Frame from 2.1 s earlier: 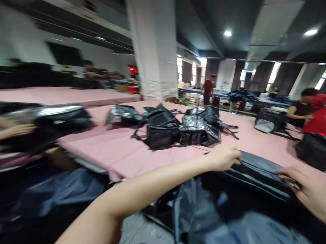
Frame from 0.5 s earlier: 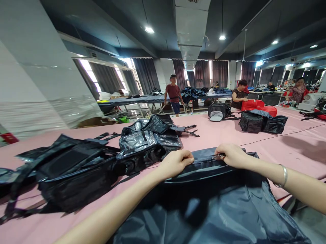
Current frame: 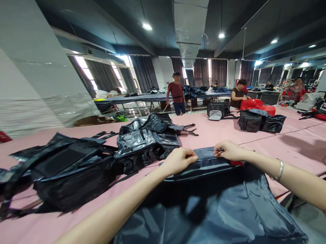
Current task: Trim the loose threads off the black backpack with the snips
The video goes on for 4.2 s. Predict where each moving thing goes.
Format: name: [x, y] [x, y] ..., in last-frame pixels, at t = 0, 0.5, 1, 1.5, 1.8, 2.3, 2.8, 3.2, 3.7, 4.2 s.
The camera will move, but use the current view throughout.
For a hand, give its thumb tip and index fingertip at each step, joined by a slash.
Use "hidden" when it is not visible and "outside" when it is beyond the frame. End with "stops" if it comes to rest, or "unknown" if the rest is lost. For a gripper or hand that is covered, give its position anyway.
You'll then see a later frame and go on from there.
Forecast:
black backpack with grey lining: [206, 202] [210, 197] [210, 194] [204, 195] [202, 195] [202, 196] [201, 197] [202, 197] stops
black thread snips: [220, 151] [223, 179] [218, 154] [208, 156] [207, 157] [206, 158] [206, 160] [206, 159] [206, 160] [209, 159]
small red cloth: [236, 163] hidden hidden hidden hidden [232, 163] [232, 164] [232, 165] [231, 167] [235, 163]
left hand: [197, 158]/[196, 163] [194, 163]/[193, 164] [193, 157]/[191, 163] [191, 157]/[190, 162] [191, 158]/[190, 163] [190, 160]/[191, 165] stops
right hand: [217, 155]/[215, 157] [222, 166]/[218, 168] [217, 156]/[215, 151] [213, 156]/[210, 154] [212, 156]/[209, 156] [210, 159]/[206, 155] [212, 157]/[209, 157] [209, 161]/[206, 158] [209, 161]/[206, 159] [213, 159]/[208, 157]

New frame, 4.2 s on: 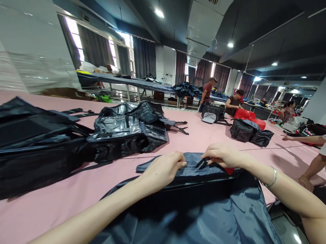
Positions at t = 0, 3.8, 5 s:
black backpack with grey lining: [191, 203] [190, 186] [191, 184]
black thread snips: [203, 163] [217, 210] [216, 220]
small red cloth: [229, 171] [210, 236] [221, 243]
left hand: [184, 162]/[181, 167] [197, 211]/[199, 220] [194, 210]/[194, 220]
right hand: [207, 163]/[202, 160] [210, 206]/[207, 210] [213, 225]/[215, 222]

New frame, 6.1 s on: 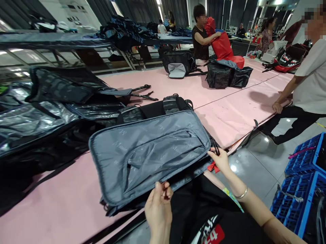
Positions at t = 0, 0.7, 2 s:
black thread snips: [215, 147] [215, 150] [209, 160]
left hand: [160, 183]/[164, 186] [201, 166]/[205, 156] [199, 162]/[200, 161]
right hand: [209, 152]/[210, 150] [213, 150]/[211, 148] [212, 162]/[210, 158]

